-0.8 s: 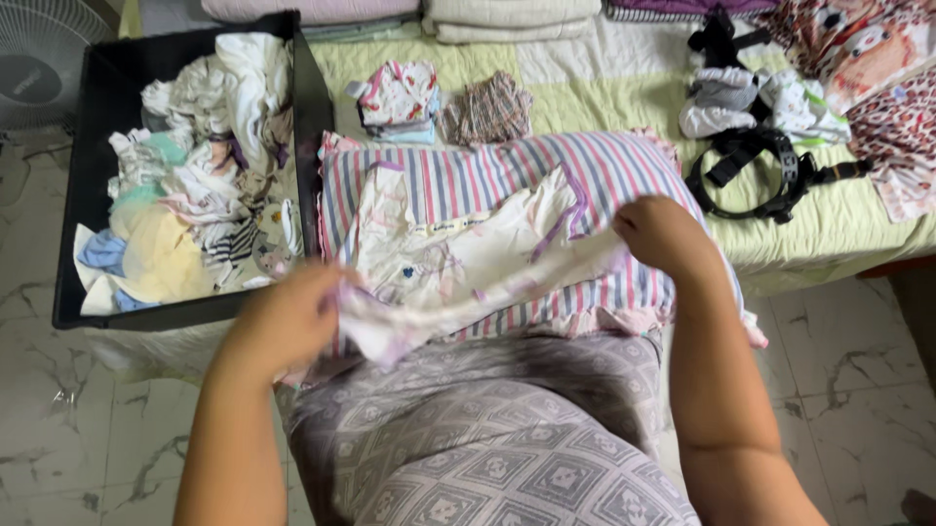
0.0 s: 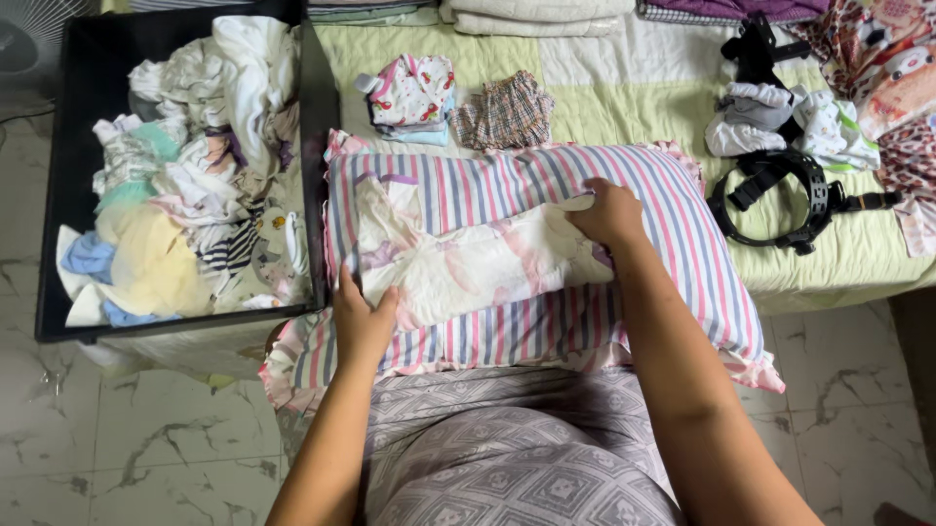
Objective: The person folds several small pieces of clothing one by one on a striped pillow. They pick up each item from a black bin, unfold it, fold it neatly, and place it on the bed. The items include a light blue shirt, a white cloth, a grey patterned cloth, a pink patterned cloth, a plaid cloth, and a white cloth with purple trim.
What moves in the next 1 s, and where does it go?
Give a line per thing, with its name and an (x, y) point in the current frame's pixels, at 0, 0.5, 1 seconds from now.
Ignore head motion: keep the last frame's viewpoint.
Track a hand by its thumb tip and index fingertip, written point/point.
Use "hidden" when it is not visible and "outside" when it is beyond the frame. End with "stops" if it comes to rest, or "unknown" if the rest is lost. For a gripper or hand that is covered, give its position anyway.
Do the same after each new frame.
white baby garment with purple trim: (480, 263) (499, 258) (486, 281)
left hand: (394, 288)/(344, 262) (376, 290)/(383, 270) (381, 286)/(392, 282)
right hand: (568, 217)/(588, 183) (637, 198)/(647, 171) (544, 253)/(557, 213)

